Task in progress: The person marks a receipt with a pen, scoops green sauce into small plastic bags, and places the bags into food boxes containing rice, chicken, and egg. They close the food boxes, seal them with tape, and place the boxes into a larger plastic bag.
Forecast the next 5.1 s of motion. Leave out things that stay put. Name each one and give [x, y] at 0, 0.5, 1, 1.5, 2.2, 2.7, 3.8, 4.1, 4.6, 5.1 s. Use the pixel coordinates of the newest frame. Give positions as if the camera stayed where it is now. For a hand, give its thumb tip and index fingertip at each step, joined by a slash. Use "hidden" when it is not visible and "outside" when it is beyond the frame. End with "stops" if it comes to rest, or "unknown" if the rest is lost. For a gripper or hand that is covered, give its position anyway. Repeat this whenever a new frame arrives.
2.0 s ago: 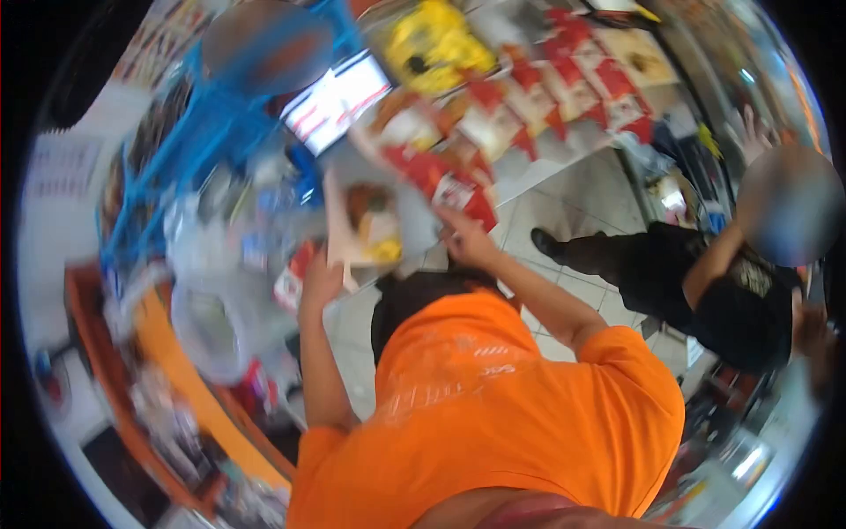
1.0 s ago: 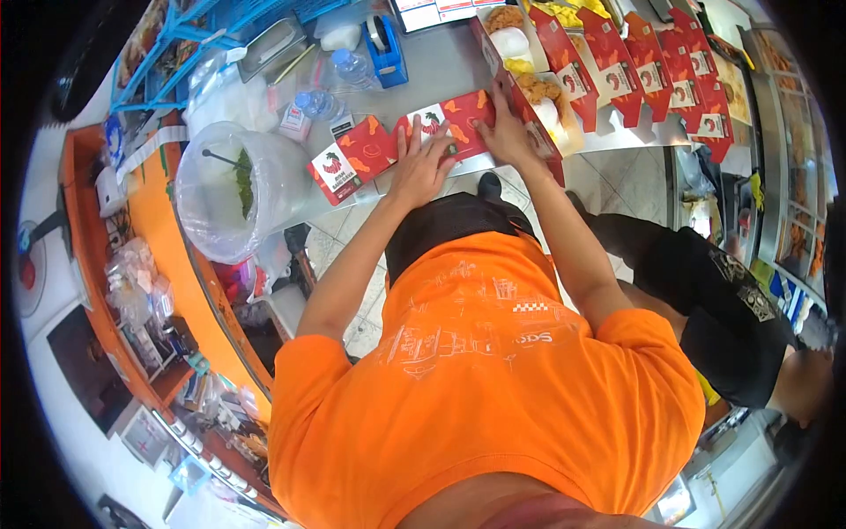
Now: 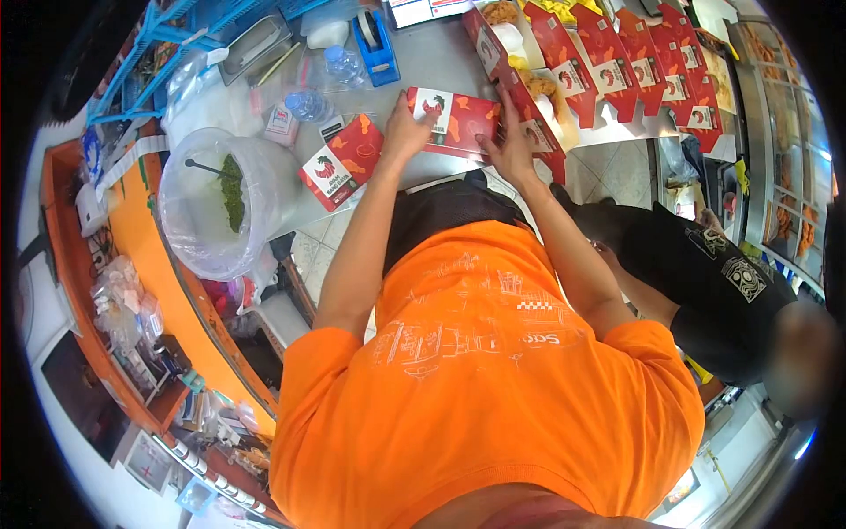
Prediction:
red food box: [453, 124] [447, 120] [437, 122] [439, 124] [453, 136] [454, 137] [457, 136] [454, 135] [453, 135] [408, 152]
left hand: [435, 107]/[404, 91] [422, 106]/[408, 106] [404, 104]/[386, 115] [396, 107]/[387, 117] [415, 143]/[402, 142] [439, 151]/[424, 143] [465, 161]/[457, 128] [461, 162]/[456, 149] [463, 165]/[475, 145] [425, 184]/[398, 150]
right hand: [482, 134]/[508, 89] [475, 116]/[500, 63] [475, 98]/[503, 41] [470, 89]/[488, 40] [488, 110]/[477, 72] [489, 109]/[472, 73] [480, 132]/[448, 100] [481, 164]/[474, 134] [479, 158]/[486, 116] [553, 136]/[562, 91]

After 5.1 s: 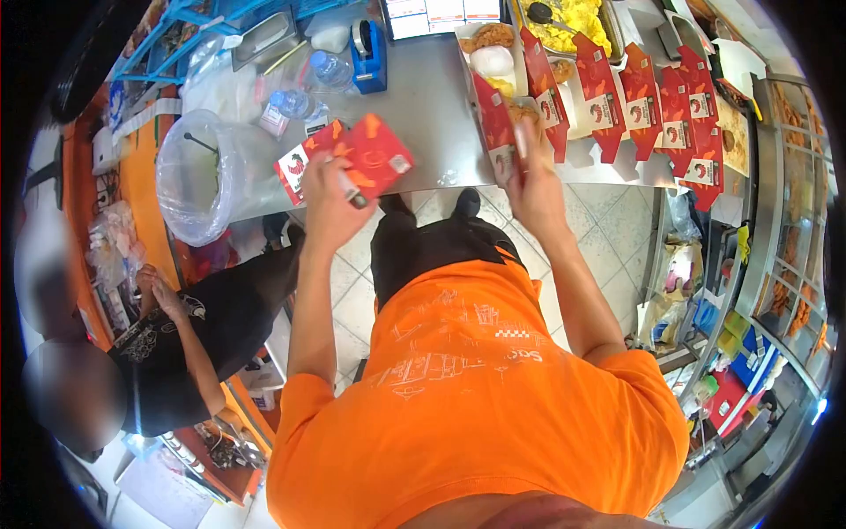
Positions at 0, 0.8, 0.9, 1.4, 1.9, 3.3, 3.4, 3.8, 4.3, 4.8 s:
red food box: [364, 161] [313, 165] stops
red food box: [509, 132] [419, 155] stops
plastic tub of green sauce: [211, 176] [211, 176] [209, 174] [204, 179] [157, 211] [699, 18] [681, 18] [682, 35] [656, 16] [660, 25]
black sauce spoon: [202, 143] [202, 143] [202, 143] [212, 125] hidden hidden hidden hidden hidden hidden
left hand: [377, 194]/[352, 158] [190, 229]/[191, 234] [198, 223]/[194, 224] [198, 229]/[190, 231] [153, 281]/[139, 282] [257, 190]/[260, 184] [248, 229]/[246, 224] [313, 200]/[300, 202] [244, 121]/[240, 121] [263, 91]/[257, 94]
right hand: [512, 165]/[526, 119] [361, 120]/[376, 113] [296, 111]/[309, 99] [222, 152]/[229, 147] [192, 216]/[194, 215] [753, 68]/[748, 62] [732, 78]/[732, 58] [722, 67]/[718, 69] [685, 1]/outside [367, 70]/[363, 66]

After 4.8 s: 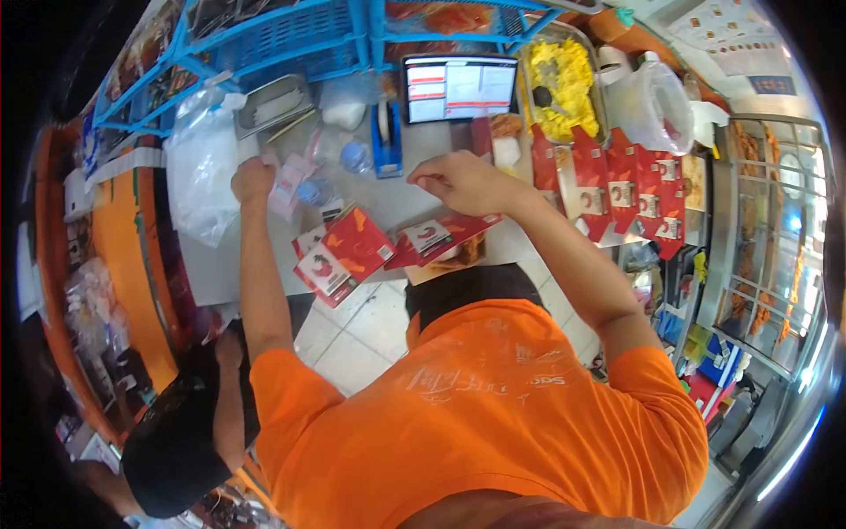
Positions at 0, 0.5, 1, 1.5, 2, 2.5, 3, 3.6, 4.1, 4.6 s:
small clear zip bag: hidden hidden [310, 153] [318, 143] [318, 187] [354, 215] [390, 216] [419, 240] [467, 228] [494, 229]
left hand: [267, 162]/[259, 164] [288, 171]/[286, 160] [301, 139]/[294, 132] [293, 133]/[294, 125] [304, 182]/[300, 176] [348, 207]/[345, 192] [385, 195]/[384, 196] [416, 220]/[411, 217] [460, 224]/[442, 224] [498, 238]/[487, 241]
right hand: [422, 185]/[412, 175] [364, 199]/[364, 196] [387, 214]/[388, 203] [351, 157]/[347, 136] [368, 117]/[357, 96] [437, 145]/[434, 136] [432, 147]/[429, 137] [443, 207]/[439, 211] [482, 240]/[488, 238] [501, 241]/[507, 239]

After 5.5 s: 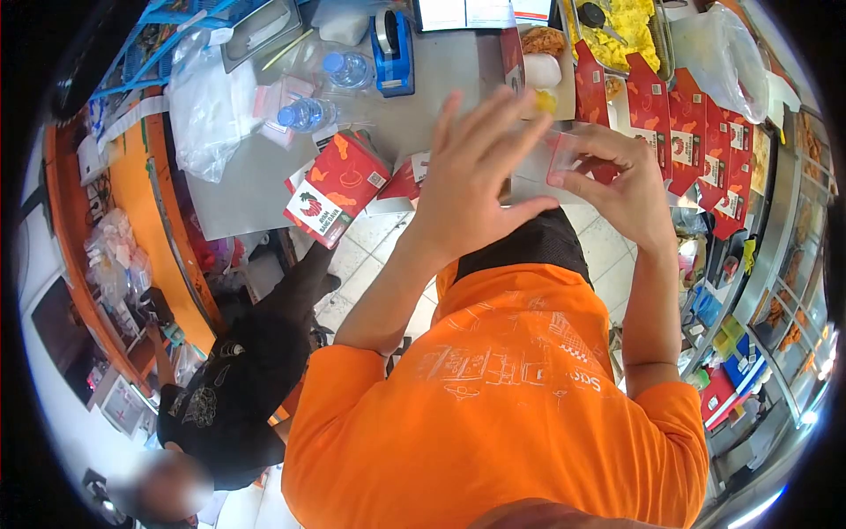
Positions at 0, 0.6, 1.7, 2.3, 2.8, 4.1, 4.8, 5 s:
small clear zip bag: [545, 161] [663, 146] [726, 91] [761, 74] [756, 74] [778, 83] [589, 201] [479, 215]
left hand: [540, 177]/[533, 99] [672, 163]/[674, 114] [730, 113]/[723, 75] [767, 93]/[760, 57] [761, 85]/[750, 59] [775, 91]/[768, 83] [583, 198]/[577, 189] [459, 218]/[454, 211]
right hand: [561, 168]/[557, 140] [683, 151]/[678, 136] [695, 61]/[696, 67] [753, 77]/[746, 75] [791, 106]/[785, 97] [781, 95]/[776, 85] [597, 192]/[594, 189] [510, 203]/[500, 198]

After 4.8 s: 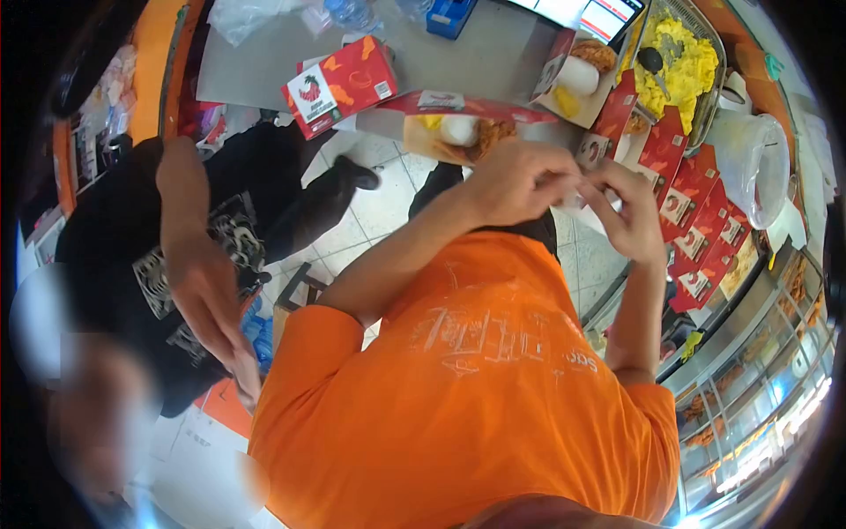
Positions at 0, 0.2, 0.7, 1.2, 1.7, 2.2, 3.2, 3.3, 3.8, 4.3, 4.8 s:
red food box: [460, 127] [460, 127] [461, 135] [468, 126] [481, 123] [474, 134] [476, 140] [476, 140] [477, 141] [469, 131] [462, 130]
small clear zip bag: [578, 189] [467, 157] hidden hidden hidden hidden hidden hidden hidden hidden hidden
left hand: [575, 182]/[572, 173] [447, 150]/[445, 144] [390, 138]/[383, 117] [442, 121]/[420, 94] [442, 113]/[425, 92] [431, 105]/[424, 119] [463, 165]/[474, 122] [460, 166]/[473, 124] [446, 161]/[478, 130] [461, 157]/[479, 116] [431, 39]/outside
right hand: [588, 186]/[586, 182] [501, 160]/[495, 151] [496, 170]/[486, 147] [495, 138]/[513, 119] [516, 116]/[521, 113] [521, 115]/[524, 123] [496, 168]/[491, 126] [498, 169]/[490, 130] [503, 173]/[488, 141] [482, 147]/[478, 119] [443, 17]/[437, 22]

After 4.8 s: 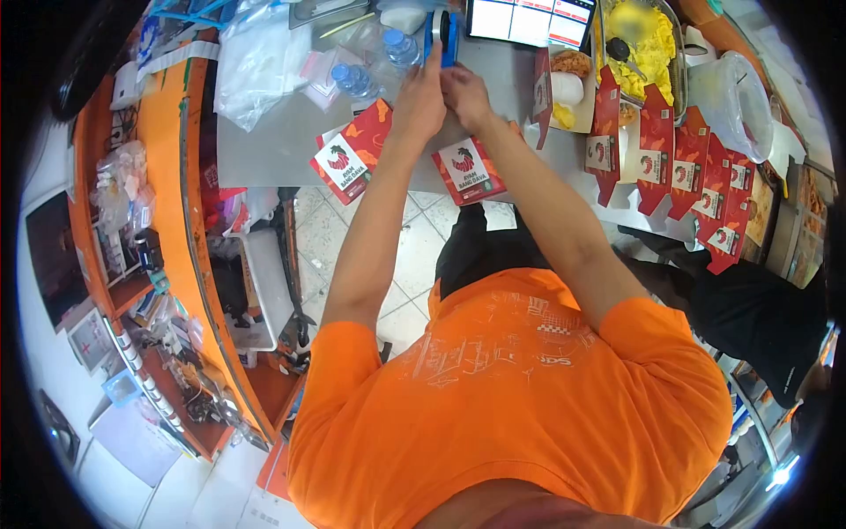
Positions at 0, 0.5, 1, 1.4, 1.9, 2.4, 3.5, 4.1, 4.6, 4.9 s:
red food box: [478, 165] [478, 165] [482, 158] [486, 156] [465, 134] stops
small clear zip bag: hidden hidden hidden hidden hidden [388, 83] [428, 83] [500, 120] [555, 169] [608, 164]
left hand: [433, 90]/[435, 44] [465, 150]/[469, 105] [485, 189]/[490, 180] [485, 191]/[502, 177] [495, 165]/[483, 137] [350, 189]/[347, 197] [425, 85]/[419, 79] [504, 133]/[502, 125] [563, 159]/[546, 154] [608, 162]/[599, 165]
right hand: [434, 68]/[429, 75] [485, 111]/[484, 106] [503, 188]/[532, 149] [510, 184]/[521, 151] [480, 148]/[473, 135] [401, 96]/[402, 94] [455, 91]/[453, 95] [528, 133]/[519, 129] [558, 167]/[564, 173] [616, 171]/[616, 174]

